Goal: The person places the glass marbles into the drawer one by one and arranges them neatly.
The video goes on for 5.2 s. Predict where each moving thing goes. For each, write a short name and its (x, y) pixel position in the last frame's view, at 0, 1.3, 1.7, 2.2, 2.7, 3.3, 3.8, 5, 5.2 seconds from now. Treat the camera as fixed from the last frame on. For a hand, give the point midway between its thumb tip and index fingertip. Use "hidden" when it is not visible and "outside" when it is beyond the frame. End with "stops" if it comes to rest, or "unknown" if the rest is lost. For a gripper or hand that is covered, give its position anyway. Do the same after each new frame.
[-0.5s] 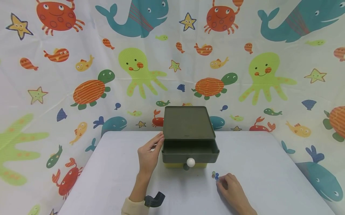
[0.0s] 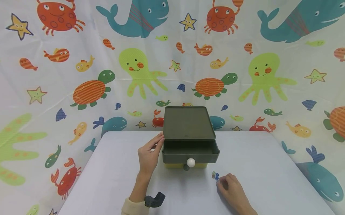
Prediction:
clear pale blue glass marble: (218, 181) (219, 179) (219, 178) (219, 176) (219, 174) (220, 171) (219, 171) (217, 166) (215, 164)
right hand: (217, 184) (217, 182) (217, 181) (218, 179) (218, 177) (218, 174) (218, 174) (215, 169) (215, 167)

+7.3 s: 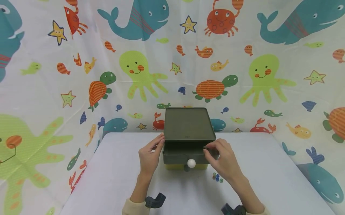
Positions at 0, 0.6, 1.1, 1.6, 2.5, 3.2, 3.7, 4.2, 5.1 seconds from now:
right hand: (203, 151) (204, 150) (209, 153) (215, 154) (227, 155) (229, 160) (229, 164) (230, 169) (228, 177)

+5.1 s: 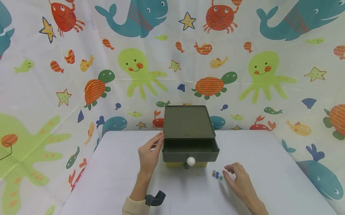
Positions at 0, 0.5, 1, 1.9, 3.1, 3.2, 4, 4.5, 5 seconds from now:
green glass marble: (221, 178) (221, 178) (222, 178) (224, 179) (225, 179) (225, 179) (225, 176) (226, 173) (227, 171)
right hand: (222, 171) (221, 175) (219, 177) (220, 181) (222, 182) (222, 182) (223, 177) (224, 174) (224, 172)

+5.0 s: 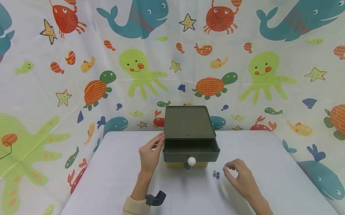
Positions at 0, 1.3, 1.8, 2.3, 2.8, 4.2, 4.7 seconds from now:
green glass marble: (225, 168) (227, 160) (225, 156) (220, 150) (213, 147) (198, 143) (196, 144)
right hand: (223, 169) (225, 162) (224, 158) (218, 153) (210, 150) (196, 146) (193, 148)

